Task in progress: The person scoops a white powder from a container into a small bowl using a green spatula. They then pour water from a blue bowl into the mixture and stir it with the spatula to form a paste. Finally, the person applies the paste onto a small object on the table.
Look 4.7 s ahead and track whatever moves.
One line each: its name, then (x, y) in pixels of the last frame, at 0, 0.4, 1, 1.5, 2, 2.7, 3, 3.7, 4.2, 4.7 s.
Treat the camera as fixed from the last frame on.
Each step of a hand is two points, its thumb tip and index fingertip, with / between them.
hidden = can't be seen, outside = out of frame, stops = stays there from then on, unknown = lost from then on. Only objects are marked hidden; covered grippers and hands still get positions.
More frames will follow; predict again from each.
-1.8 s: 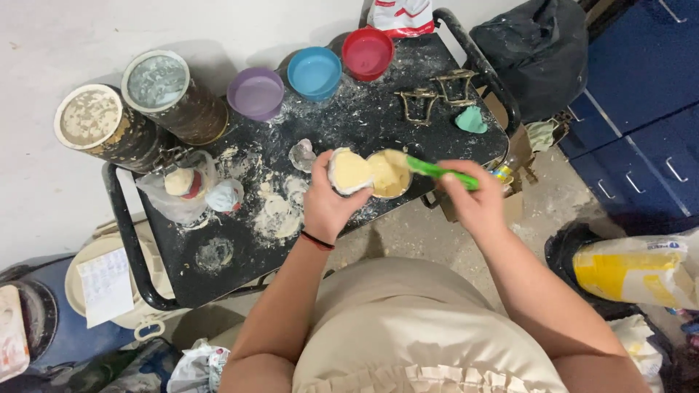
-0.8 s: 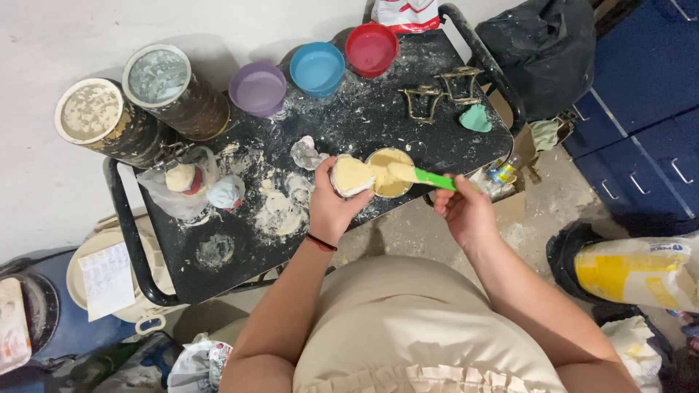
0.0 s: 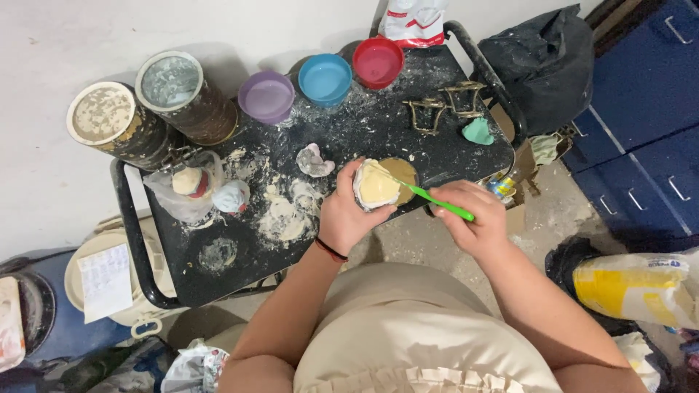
small mixing bowl of yellow paste: (401, 179) (401, 179) (401, 179) (401, 179) (401, 179) (401, 179) (401, 179) (401, 179) (401, 179) (385, 181)
dental impression filled with yellow plaster: (376, 184) (375, 183) (371, 181) (375, 183) (370, 183) (362, 177) (360, 129) (374, 113) stops
left hand: (392, 209)/(355, 163) (390, 210)/(352, 163) (390, 205)/(349, 159) (390, 209)/(352, 163) (387, 209)/(351, 163) (378, 203)/(347, 158) (371, 149)/(348, 113) (383, 133)/(363, 98) (350, 169)/(324, 139) (343, 250)/(336, 225)
right hand: (433, 207)/(428, 196) (447, 207)/(444, 193) (450, 216)/(450, 200) (428, 196)/(427, 181) (428, 214)/(421, 198) (443, 191)/(441, 182) (429, 189)/(438, 175) (461, 187)/(462, 175) (457, 193)/(449, 176) (434, 178)/(430, 169)

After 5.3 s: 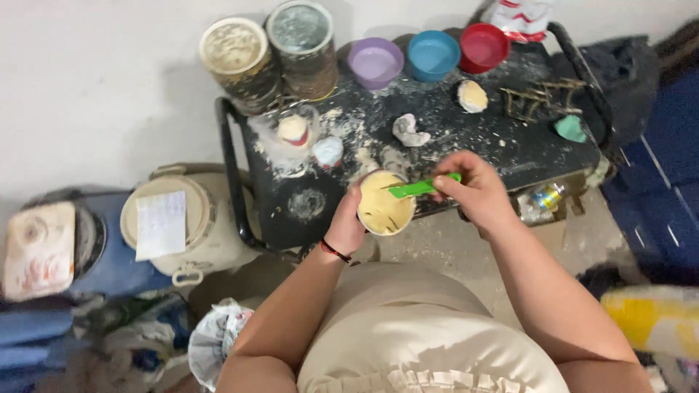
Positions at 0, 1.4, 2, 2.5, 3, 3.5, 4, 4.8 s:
green spatula: (415, 188) (322, 250) (252, 271) (214, 248) (214, 244) (260, 259) (295, 220) (305, 194)
small mixing bowl of yellow paste: (384, 203) (271, 264) (189, 272) (180, 284) (201, 261) (215, 245) (235, 227) (232, 249)
left hand: (358, 181)/(384, 166) (243, 246)/(264, 230) (178, 253)/(200, 233) (194, 265)/(210, 237) (199, 248)/(208, 221) (199, 233)/(217, 208) (204, 225)/(228, 208) (203, 240)/(219, 227)
right hand: (436, 182)/(439, 167) (354, 245)/(335, 245) (278, 273)/(289, 271) (252, 237)/(254, 233) (234, 239)/(242, 231) (272, 264)/(281, 258) (307, 222)/(314, 228) (326, 190)/(321, 187)

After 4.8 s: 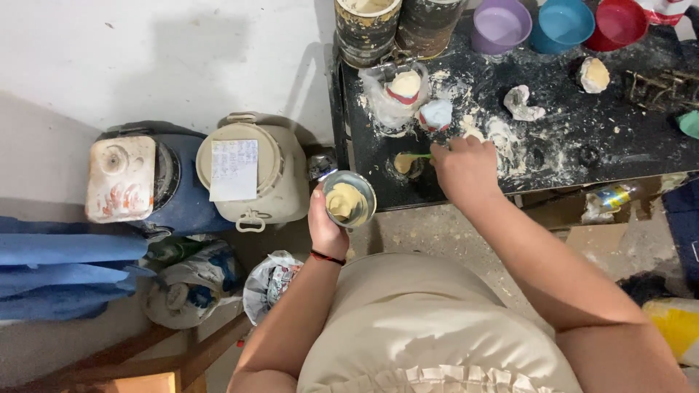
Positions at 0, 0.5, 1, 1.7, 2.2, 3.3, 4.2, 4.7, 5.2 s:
green spatula: (421, 156) (417, 171) (431, 162) (452, 205) (544, 194) (607, 131) stops
small mixing bowl of yellow paste: (348, 200) (349, 198) (351, 200) (396, 191) (494, 170) (602, 137) stops
brass dental articulator: (645, 88) (645, 88) (645, 88) (645, 88) (645, 88) (645, 88) (498, 139) (410, 152) (404, 136)
left hand: (316, 188)/(328, 178) (318, 188)/(331, 177) (315, 188)/(336, 180) (376, 163)/(390, 163) (484, 146)/(486, 142) (575, 163)/(555, 159) (504, 154)/(510, 108) (392, 141)/(409, 131) (392, 122)/(402, 115)
right hand: (440, 155)/(436, 152) (437, 177)/(432, 167) (445, 169)/(443, 163) (486, 220)/(482, 207) (571, 209)/(564, 218) (675, 93)/(653, 107) (509, 169)/(517, 129) (416, 164)/(416, 148) (412, 137)/(415, 121)

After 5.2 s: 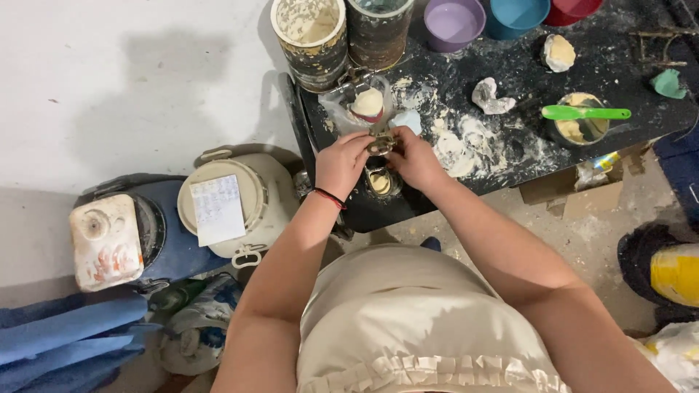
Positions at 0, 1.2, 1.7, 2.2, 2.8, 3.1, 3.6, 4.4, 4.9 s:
pale blue dental model with red wax: (406, 121) (406, 121) (402, 125) (434, 133) (462, 227) (427, 257) (393, 223) (385, 181) (386, 184)
left hand: (365, 146)/(374, 137) (365, 161)/(364, 137) (360, 229)/(354, 200) (413, 233)/(404, 203) (460, 251)/(457, 213) (425, 277)/(420, 238) (388, 241)/(385, 212) (376, 194)/(377, 172) (374, 194)/(378, 178)
right hand: (389, 155)/(388, 138) (411, 153)/(414, 136) (401, 143)/(406, 99) (435, 152)/(436, 111) (485, 249)/(474, 202) (444, 282)/(436, 234) (405, 238)/(399, 208) (399, 183)/(392, 170) (405, 180)/(394, 174)

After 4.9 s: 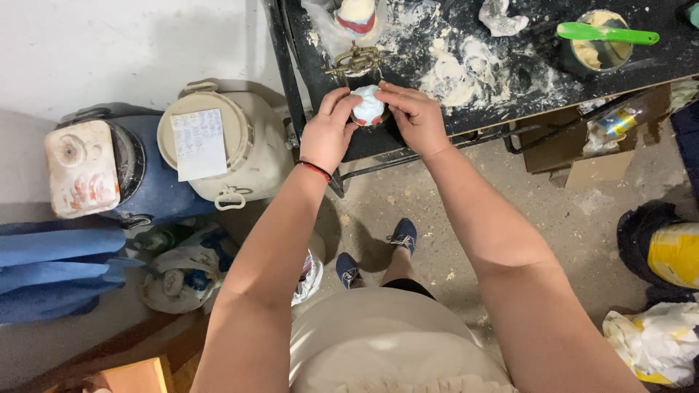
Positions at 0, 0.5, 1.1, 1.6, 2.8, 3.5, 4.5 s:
left hand: (355, 122)/(359, 99) (349, 123)/(357, 99) (344, 124)/(337, 99) (352, 106)/(332, 84) stops
right hand: (389, 103)/(376, 92) (396, 98)/(382, 83) (398, 96)/(369, 92) (390, 96)/(392, 79) (382, 99)/(386, 84) stops

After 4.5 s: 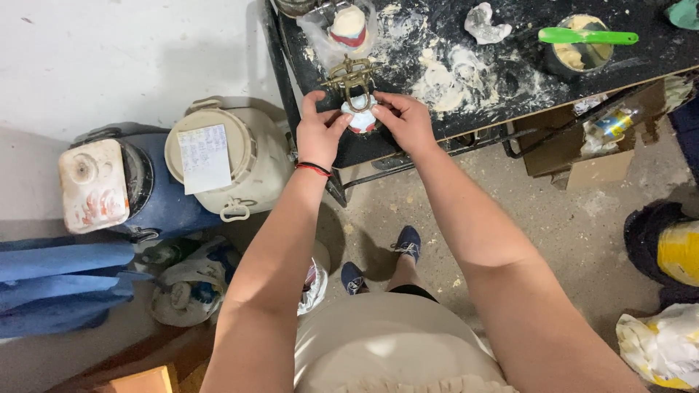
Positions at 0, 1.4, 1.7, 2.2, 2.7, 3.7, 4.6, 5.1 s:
green spatula: (587, 36) (587, 36) (578, 39) (632, 31) (546, 56) (363, 182) (365, 117) (362, 185)
small mixing bowl of yellow paste: (581, 45) (581, 45) (581, 45) (584, 50) (502, 88) (318, 153) (323, 143) (309, 153)
left hand: (349, 114)/(322, 96) (346, 177)/(323, 158) (474, 147)/(456, 126) (547, 62)/(533, 58) (461, 82)/(466, 64) (279, 160)/(293, 122) (317, 133)/(304, 105) (281, 167)/(282, 128)
right hand: (371, 107)/(375, 93) (600, 75)/(596, 70) (602, 53)/(611, 30) (631, 46)/(615, 56) (577, 42)/(565, 35) (381, 190)/(370, 183) (404, 115)/(388, 102) (379, 187)/(373, 183)

